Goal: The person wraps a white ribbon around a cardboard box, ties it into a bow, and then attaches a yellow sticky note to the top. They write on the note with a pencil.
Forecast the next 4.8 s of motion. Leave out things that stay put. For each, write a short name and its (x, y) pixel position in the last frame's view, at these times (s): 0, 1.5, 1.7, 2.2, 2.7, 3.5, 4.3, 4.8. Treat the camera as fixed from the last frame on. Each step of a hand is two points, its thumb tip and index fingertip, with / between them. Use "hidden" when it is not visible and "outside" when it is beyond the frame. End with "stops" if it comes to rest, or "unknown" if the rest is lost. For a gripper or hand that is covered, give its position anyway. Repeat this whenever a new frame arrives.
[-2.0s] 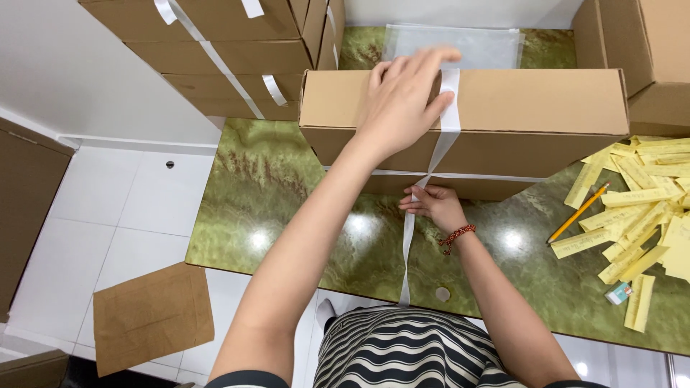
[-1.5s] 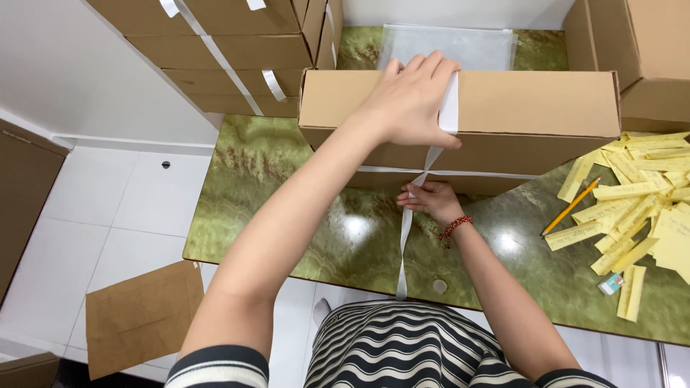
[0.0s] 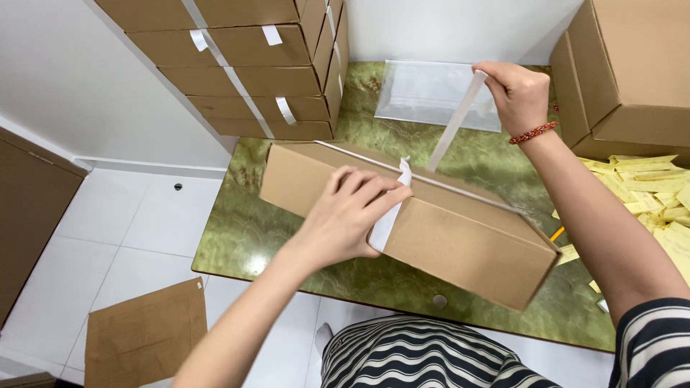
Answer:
flat brown cardboard box: (410, 219) (426, 190) stops
white satin ribbon: (405, 176) (428, 187) stops
left hand: (382, 247)/(406, 192) (416, 244)/(422, 221) (416, 241)/(420, 215) (416, 239)/(423, 215) (417, 238)/(423, 214) (417, 234)/(424, 203) (434, 124)/(440, 120) (427, 99)/(428, 82)
right hand: (485, 70)/(476, 67) (427, 246)/(419, 233) (431, 266)/(417, 253) (405, 304)/(384, 303) (421, 262)/(414, 263) (424, 221)/(442, 201) (424, 225)/(447, 196) (424, 227)/(445, 201)

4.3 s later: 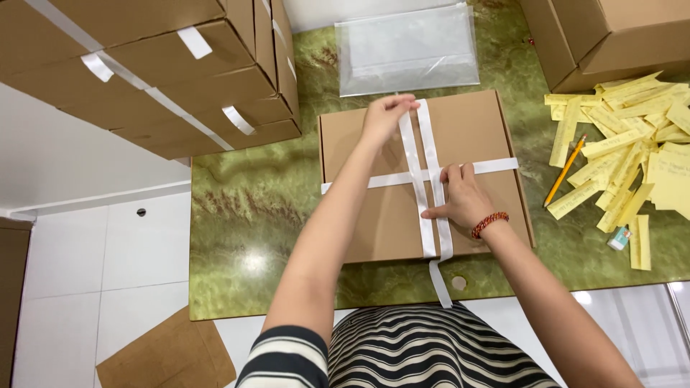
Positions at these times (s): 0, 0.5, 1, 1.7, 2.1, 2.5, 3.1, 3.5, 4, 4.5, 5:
left hand: (412, 104)/(416, 97) (395, 72)/(390, 50) (354, 93)/(343, 73) (380, 194)/(380, 194) (423, 216)/(415, 205) (417, 208)/(411, 205) (414, 203)/(410, 206) (414, 205)/(412, 207) (424, 215)/(423, 215) (412, 213)/(410, 216) (408, 210)/(406, 213)
right hand: (426, 220)/(444, 183) (426, 222)/(442, 188) (423, 221)/(440, 190) (434, 195)/(447, 182) (436, 201)/(437, 194) (448, 157)/(442, 147) (416, 107)/(410, 101) (411, 102)/(406, 104) (410, 107)/(405, 110) (413, 110)/(407, 110) (387, 108)/(392, 113)

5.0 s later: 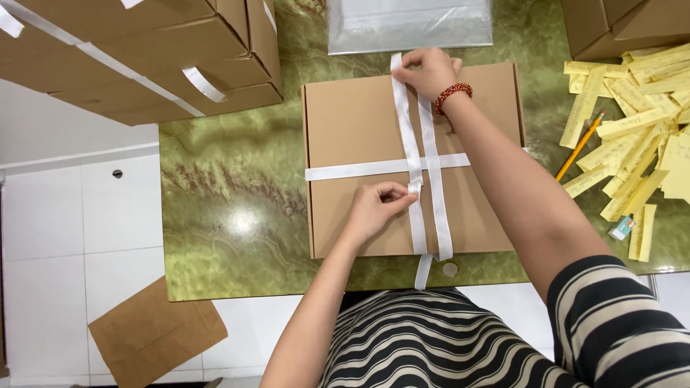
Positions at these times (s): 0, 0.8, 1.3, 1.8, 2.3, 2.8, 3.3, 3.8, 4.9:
left hand: (415, 197)/(412, 200) (410, 185)/(408, 195) (411, 184)/(408, 193) (411, 190)/(410, 185) (411, 269)/(411, 232) (383, 245)/(412, 229) (400, 248)/(405, 234) (398, 201)/(398, 193) (298, 171)/(293, 165)
right hand: (394, 71)/(399, 78) (409, 28)/(412, 20) (426, 73)/(421, 70) (418, 173)/(424, 173) (412, 228)/(415, 239) (411, 276)/(410, 280) (402, 177)/(402, 164) (391, 85)/(390, 72) (527, 119)/(531, 117)

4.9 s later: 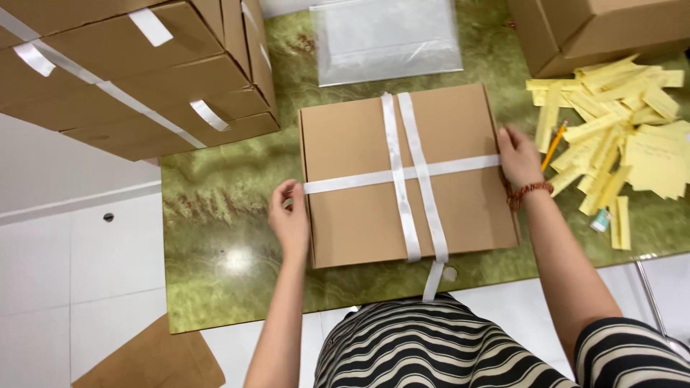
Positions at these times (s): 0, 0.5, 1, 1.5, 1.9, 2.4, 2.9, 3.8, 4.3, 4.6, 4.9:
white satin ribbon: (410, 172) (410, 172) (410, 172) (411, 174) (414, 176) (410, 175) (414, 182) (420, 184) (415, 179) stops
left hand: (298, 187)/(293, 183) (304, 193)/(315, 196) (302, 189)/(292, 187) (416, 234)/(395, 208) (418, 241)/(403, 225) (420, 255)/(410, 248) (422, 260)/(416, 256) (417, 223)/(412, 217) (414, 168)/(405, 164) (403, 143)/(396, 139) (400, 118)/(389, 112)
right hand: (501, 127)/(504, 126) (491, 158)/(486, 172) (499, 159)/(493, 174) (432, 214)/(442, 210) (419, 229)/(433, 210) (416, 211)/(429, 202) (426, 198)/(426, 202) (421, 221)/(425, 227) (413, 233)/(417, 230) (408, 231)/(413, 232) (411, 222)/(414, 226)

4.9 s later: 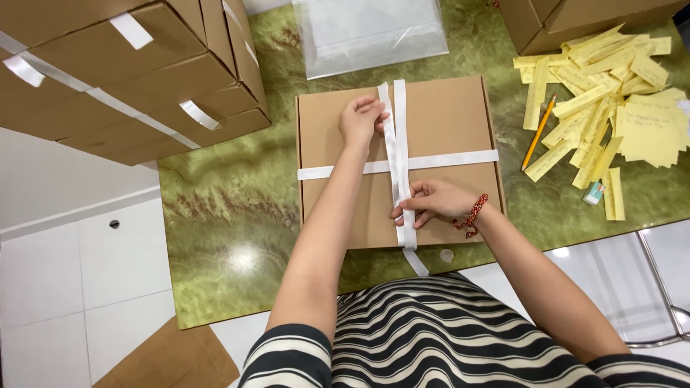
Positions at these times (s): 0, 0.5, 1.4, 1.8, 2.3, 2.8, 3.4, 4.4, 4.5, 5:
left hand: (384, 105)/(373, 100) (418, 180)/(416, 186) (405, 122)/(394, 104) (386, 146)/(386, 134) (389, 155)/(390, 147) (407, 181)/(405, 171) (401, 200)/(398, 187) (398, 232)/(395, 206) (398, 232)/(395, 205) (399, 229)/(387, 199)
right hand: (398, 206)/(402, 209) (419, 142)/(422, 146) (410, 125)/(413, 127) (407, 114)/(412, 115) (411, 111)/(416, 112) (405, 137)/(407, 142) (406, 200)/(404, 199) (401, 290)/(399, 289) (404, 284)/(402, 284) (412, 256)/(407, 254)

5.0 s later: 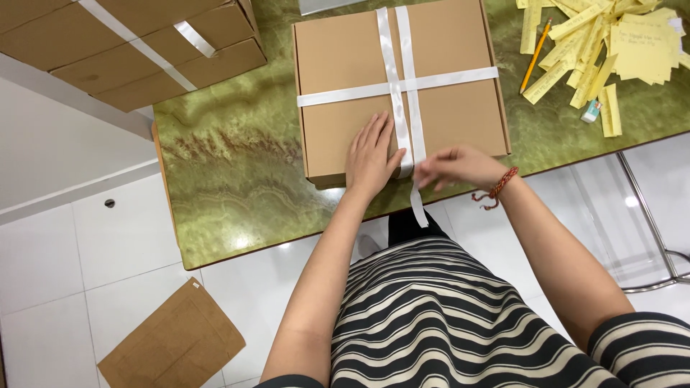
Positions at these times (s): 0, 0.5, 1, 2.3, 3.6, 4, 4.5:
left hand: (404, 149)/(391, 120) (402, 145)/(393, 118) (402, 112)/(391, 111) (382, 132)/(387, 118) (391, 74)/(383, 70) (400, 51)/(385, 43) (397, 20)/(389, 22)
right hand: (419, 167)/(413, 169) (412, 83)/(410, 76) (398, 62)/(396, 62) (419, 128)/(403, 131) (406, 83)/(402, 84) (393, 26)/(397, 23) (389, 51)/(389, 47)

